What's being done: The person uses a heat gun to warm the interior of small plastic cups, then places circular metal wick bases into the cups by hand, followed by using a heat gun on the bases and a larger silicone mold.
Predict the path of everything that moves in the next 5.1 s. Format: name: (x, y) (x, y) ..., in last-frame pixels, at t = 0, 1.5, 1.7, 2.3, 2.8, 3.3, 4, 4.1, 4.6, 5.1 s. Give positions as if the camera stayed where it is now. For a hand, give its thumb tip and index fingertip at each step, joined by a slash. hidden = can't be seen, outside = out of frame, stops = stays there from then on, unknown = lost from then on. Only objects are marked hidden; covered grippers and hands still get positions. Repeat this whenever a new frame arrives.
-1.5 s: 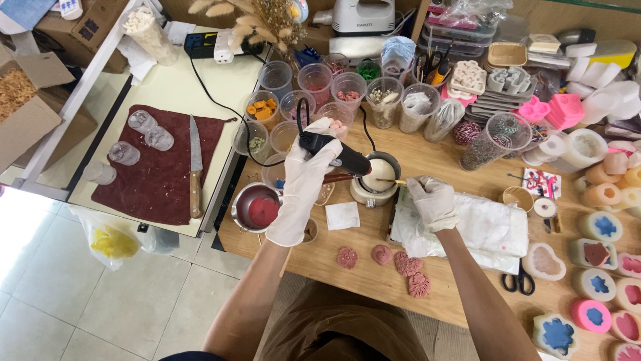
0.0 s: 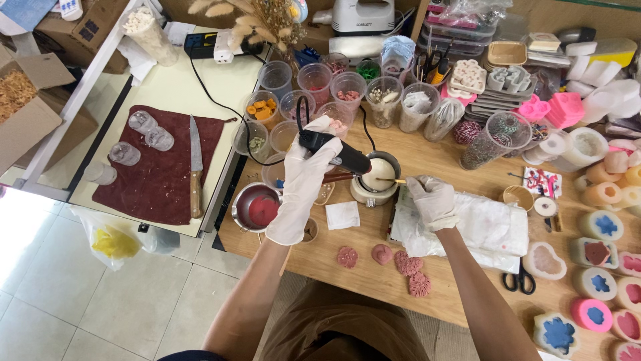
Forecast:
black heat gun with red nozzle: (339, 153) (365, 141) (365, 141) (361, 143) (354, 148) (353, 156) (350, 156) stops
left hand: (336, 143)/(326, 120) (377, 133)/(368, 108) (377, 136)/(369, 113) (374, 139)/(365, 114) (363, 143)/(355, 118) (361, 152)/(354, 126) (358, 152)/(350, 128) (357, 151)/(350, 127) (352, 150)/(344, 125) (350, 150)/(342, 125)

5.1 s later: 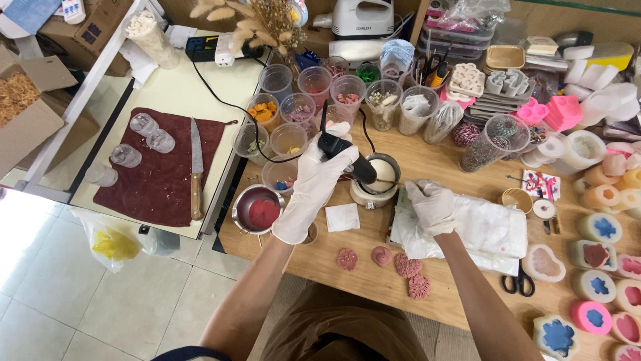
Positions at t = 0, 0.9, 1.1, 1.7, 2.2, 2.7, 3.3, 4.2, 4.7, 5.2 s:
thin gold stirring spoon: (394, 183) (386, 181) (388, 178) (391, 173) (407, 172) stops
left hand: (353, 152)/(345, 128) (346, 152)/(337, 126) (346, 151)/(336, 127) (346, 151)/(337, 125) stops
right hand: (407, 186)/(408, 186) (392, 183)/(389, 177) (391, 179)/(385, 176) (399, 165)/(396, 163) (430, 163)/(427, 163) (431, 169)/(429, 166) stops

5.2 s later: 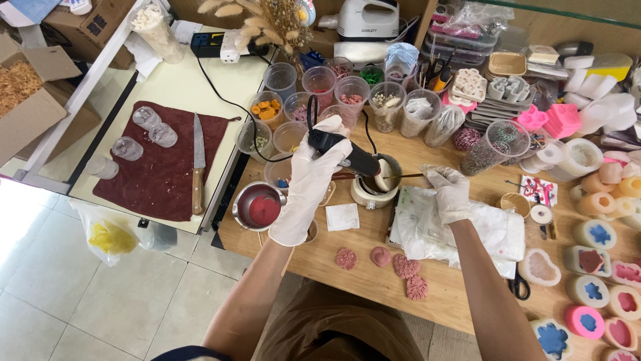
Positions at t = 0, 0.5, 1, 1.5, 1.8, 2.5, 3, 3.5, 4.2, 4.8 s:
black heat gun with red nozzle: (345, 152) (343, 154) (326, 153) (178, 159) (127, 178) (83, 119) stops
thin gold stirring spoon: (409, 175) (408, 176) (397, 180) (231, 159) stops
round white silicone mold: hidden hidden hidden hidden hidden hidden (369, 68) (369, 68) (324, 91) (313, 145)
left hand: (345, 146)/(336, 122) (344, 145)/(335, 122) (313, 137)/(310, 120) (117, 165)/(140, 159) (84, 207)/(101, 199) outside/(25, 285) (122, 202)/(156, 193) (97, 215)/(133, 209) (83, 226)/(118, 222) (82, 178)/(119, 178)
right hand: (429, 171)/(427, 169) (427, 170)/(426, 170) (419, 176)/(417, 173) (407, 178)/(418, 158) (400, 174)/(405, 161) (296, 171)/(297, 177) (319, 146)/(321, 134) (279, 120)/(280, 101) (341, 109)/(344, 108) (329, 152)/(336, 155)

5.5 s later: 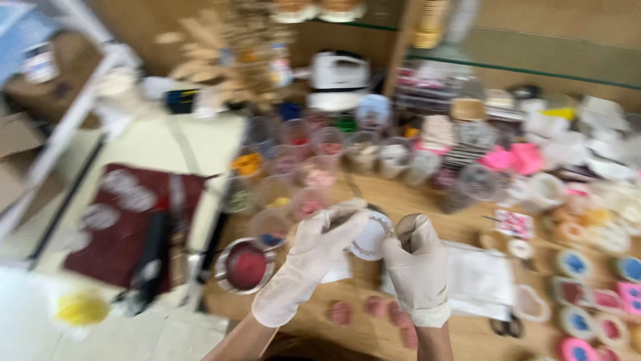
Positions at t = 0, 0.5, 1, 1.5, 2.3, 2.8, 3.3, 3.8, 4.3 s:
round white silicone mold: (370, 236) (340, 210) (229, 174) (281, 192) (275, 200) stops
small clear plastic cup: (119, 182) (119, 182) (119, 182) (119, 182) (119, 182) (119, 182) (262, 103) (287, 120) (287, 120)
small clear plastic cup: (137, 199) (137, 199) (137, 199) (137, 199) (306, 128) (311, 116) (312, 108) stops
small clear plastic cup: (75, 241) (75, 241) (75, 241) (75, 241) (234, 130) (284, 106) (290, 97) stops
left hand: (355, 222)/(355, 203) (328, 189)/(340, 183) (215, 165)/(228, 164) (275, 185)/(276, 171) (277, 164)/(268, 125) (293, 128)/(297, 99) (290, 132)/(296, 105) (255, 120)/(255, 107) (241, 150)/(246, 140)
right hand: (394, 239)/(399, 240) (373, 219)/(377, 212) (328, 199)/(327, 192) (293, 195)/(299, 183) (323, 141)/(330, 134) (312, 136)/(325, 105) (282, 154)/(285, 145) (267, 150)/(267, 144) (261, 149)/(258, 145)

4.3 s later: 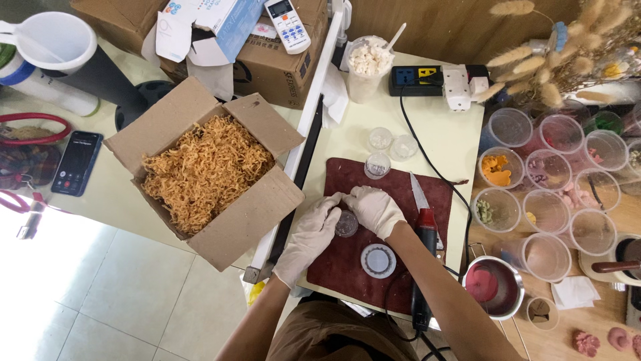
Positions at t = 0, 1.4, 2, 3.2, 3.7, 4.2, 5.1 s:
small clear plastic cup: (346, 224) (346, 224) (345, 222) (355, 140) stops
left hand: (337, 211)/(337, 196) (328, 211)/(334, 192) (355, 236)/(345, 200) (346, 221)/(343, 200) stops
right hand: (351, 202)/(345, 197) (361, 206)/(348, 202) (357, 211)/(354, 205) (351, 217)/(343, 204) (350, 218)/(349, 211) (345, 223)/(343, 215) (356, 211)/(357, 206)

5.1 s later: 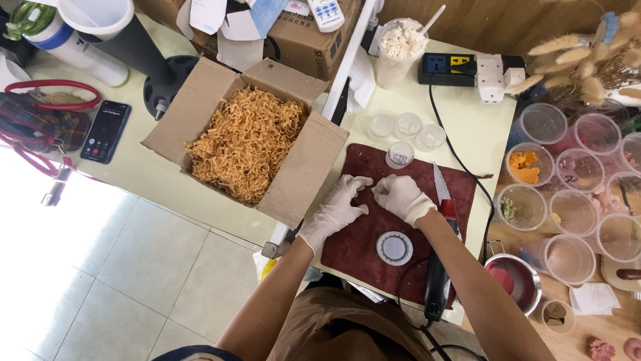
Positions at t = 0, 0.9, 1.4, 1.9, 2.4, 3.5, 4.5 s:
black heat gun with red nozzle: (442, 263) (442, 263) (442, 263) (442, 263) (448, 256) (409, 190) (386, 215)
round white silicone mold: (394, 248) (394, 248) (394, 248) (394, 248) (402, 249) (397, 229) hidden
left hand: (368, 210)/(370, 181) (368, 209)/(370, 180) (366, 205)/(368, 176) (390, 203)/(395, 197) (398, 271)/(416, 234) (403, 234)/(395, 205) (359, 175)/(389, 175)
right hand: (377, 198)/(378, 193) (386, 172)/(387, 172) (408, 27)/(402, 25) (456, 149)/(454, 149) (434, 283)/(464, 253) (555, 251)/(521, 208) (382, 263)/(385, 227)

